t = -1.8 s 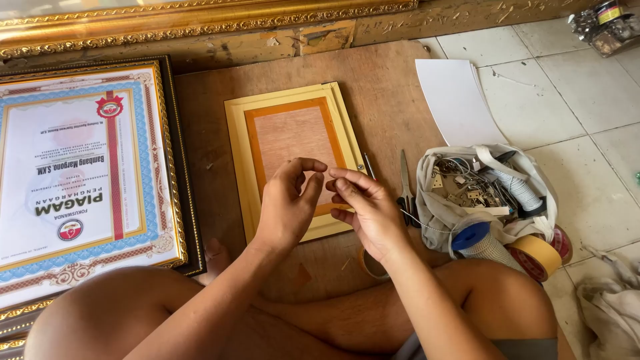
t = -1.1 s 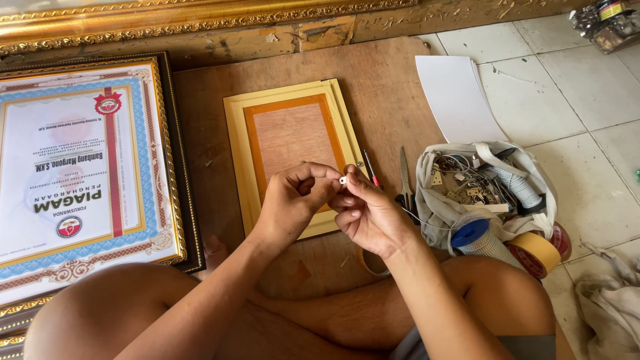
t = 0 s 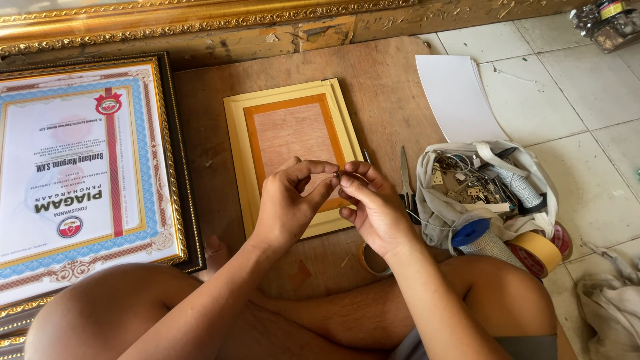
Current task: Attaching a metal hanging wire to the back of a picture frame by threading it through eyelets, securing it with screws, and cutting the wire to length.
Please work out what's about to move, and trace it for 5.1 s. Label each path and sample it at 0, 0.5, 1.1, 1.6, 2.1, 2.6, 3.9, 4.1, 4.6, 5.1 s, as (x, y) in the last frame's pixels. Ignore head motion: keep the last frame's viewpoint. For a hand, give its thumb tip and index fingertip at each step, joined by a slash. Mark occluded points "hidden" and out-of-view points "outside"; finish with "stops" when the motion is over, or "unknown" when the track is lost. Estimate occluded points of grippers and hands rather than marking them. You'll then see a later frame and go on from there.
left hand: (335, 183)/(337, 173) (338, 186)/(338, 180) (338, 186)/(339, 175) (335, 187)/(340, 177) (335, 187)/(337, 178) (335, 188)/(343, 179) (338, 177)/(342, 180) (336, 178)/(340, 184) (332, 180)/(333, 184) (303, 156)/(319, 159)
right hand: (343, 180)/(346, 168) (344, 178)/(353, 170) (346, 177)/(352, 172) (345, 180)/(345, 173) (343, 181)/(341, 172) (343, 183)/(338, 179) (347, 182)/(338, 175) (349, 180)/(344, 174) (355, 174)/(348, 177) (340, 174)/(340, 183)

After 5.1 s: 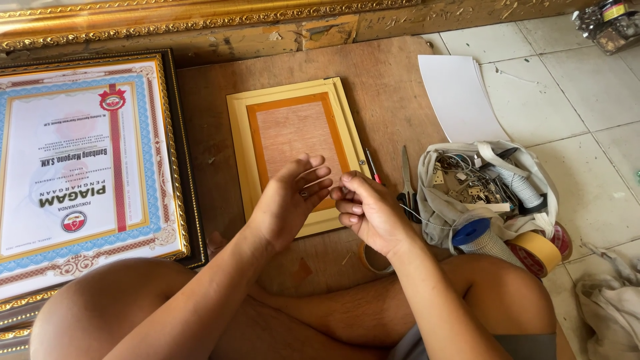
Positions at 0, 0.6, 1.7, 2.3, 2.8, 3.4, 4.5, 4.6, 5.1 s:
left hand: (306, 154)/(322, 157) (282, 143)/(315, 151) (330, 180)/(331, 174) (321, 185)/(324, 182) (325, 186)/(326, 186) (326, 185)/(327, 185) (323, 199)/(320, 196) (326, 198)/(323, 195) (327, 193)/(331, 194)
right hand: (342, 173)/(342, 181) (324, 190)/(314, 182) (338, 174)/(347, 181) (333, 179)/(333, 182) (337, 180)/(338, 185) (336, 181)/(336, 184) (336, 186)/(333, 202) (337, 187)/(337, 201) (332, 193)/(337, 196)

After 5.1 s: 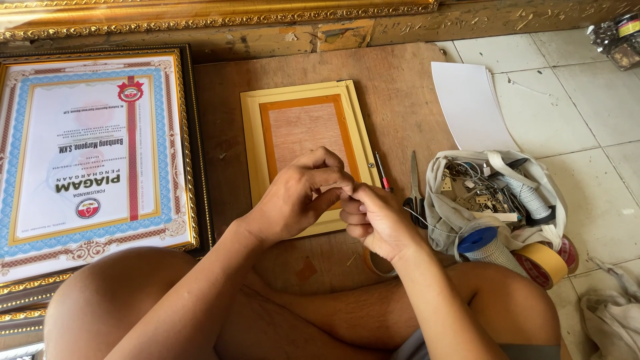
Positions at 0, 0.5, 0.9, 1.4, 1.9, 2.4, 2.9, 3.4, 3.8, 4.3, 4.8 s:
small metal ring hanger: hidden hidden hidden (344, 189) (351, 185) (356, 202) (354, 188) (352, 174) (354, 174) (357, 175) (352, 178)
left hand: (342, 190)/(346, 191) (349, 193)/(346, 196) (336, 175)/(336, 177) (332, 189)/(336, 190) (339, 182)/(342, 182) (348, 199)/(346, 200) (341, 195)/(339, 207) (339, 176)/(339, 162) (347, 184)/(347, 172) (340, 178)/(340, 154) (338, 181)/(342, 165)
right hand: (345, 191)/(350, 194) (344, 170)/(334, 191) (344, 177)/(335, 189) (345, 179)/(334, 194) (361, 181)/(353, 184) (382, 161)/(344, 154) (390, 161)/(339, 156) (363, 169)/(347, 170) (357, 172)/(354, 179) (348, 178)/(347, 167) (347, 184)/(349, 178)

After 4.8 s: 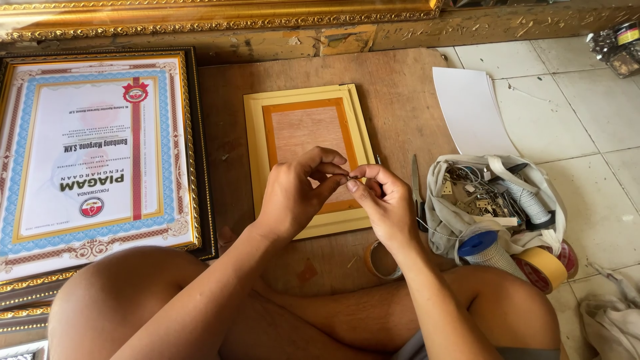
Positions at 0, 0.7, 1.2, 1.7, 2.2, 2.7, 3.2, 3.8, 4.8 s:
left hand: (339, 180)/(342, 164) (342, 173)/(345, 161) (342, 170)/(347, 170) (337, 169)/(344, 174) (335, 171)/(340, 177) (333, 172)/(339, 179) (338, 173)/(342, 179) (336, 171)/(343, 181) (332, 174)/(344, 185)
right hand: (347, 183)/(349, 177) (368, 172)/(359, 165) (371, 182)/(370, 170) (362, 179)/(356, 167) (360, 177)/(358, 168) (360, 179)/(360, 171) (361, 180)/(358, 172) (361, 177)/(358, 170) (358, 181)/(355, 175)

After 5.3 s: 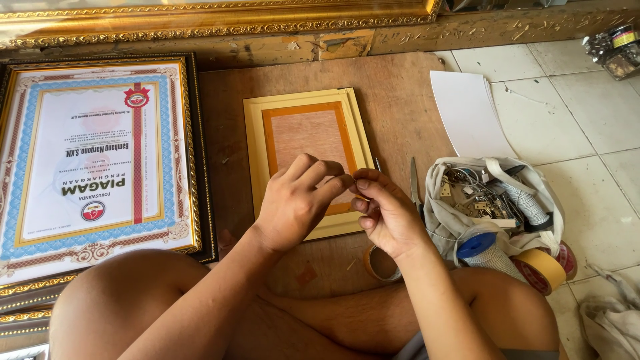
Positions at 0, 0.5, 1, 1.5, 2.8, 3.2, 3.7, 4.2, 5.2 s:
small metal ring hanger: hidden (353, 177) hidden hidden hidden (372, 203) (349, 170) (361, 173) (355, 173)
left hand: (338, 170)/(346, 183) (337, 170)/(342, 184) (337, 175)/(343, 189) (336, 172)/(340, 181) (353, 190)/(355, 203) (361, 198)/(359, 211) (351, 176)/(352, 171) (338, 171)/(346, 171) (339, 177)/(346, 179)
right hand: (362, 182)/(359, 173) (362, 179)/(354, 170) (359, 181)/(350, 173) (348, 183)/(344, 175) (429, 163)/(379, 133) (426, 165)/(383, 132) (351, 178)/(354, 164) (365, 172)/(365, 172) (356, 177)/(365, 161)

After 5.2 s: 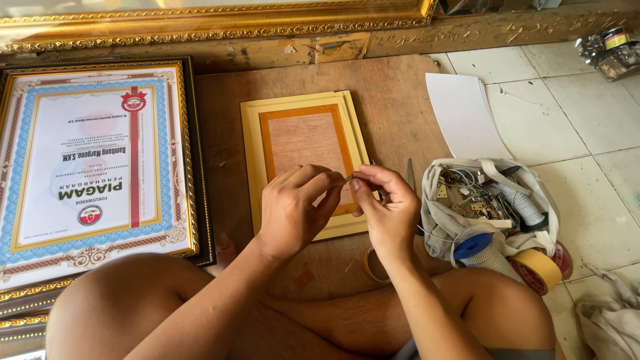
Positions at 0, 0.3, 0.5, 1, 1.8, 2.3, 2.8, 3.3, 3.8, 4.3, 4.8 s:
small metal ring hanger: (351, 178) (351, 179) (350, 180) (351, 182) (355, 182) (348, 190) (355, 180) (357, 189) (362, 190) (356, 197) (352, 202)
left hand: (335, 182)/(342, 184) (335, 182)/(339, 186) (337, 182)/(342, 186) (333, 179)/(343, 190) (342, 179)/(342, 190) (338, 185)/(339, 196) (342, 190)/(343, 190) (345, 195)/(353, 196) (352, 197)/(355, 186) (356, 217)/(354, 204) (354, 219)/(349, 205)
right hand: (352, 182)/(361, 165) (352, 184)/(358, 174) (355, 181)/(354, 171) (357, 186)/(357, 172) (359, 185)/(357, 168) (350, 192)/(347, 185) (358, 179)/(361, 169) (353, 191)/(360, 186) (364, 194)/(368, 194) (356, 202)/(361, 199) (353, 206)/(356, 202)

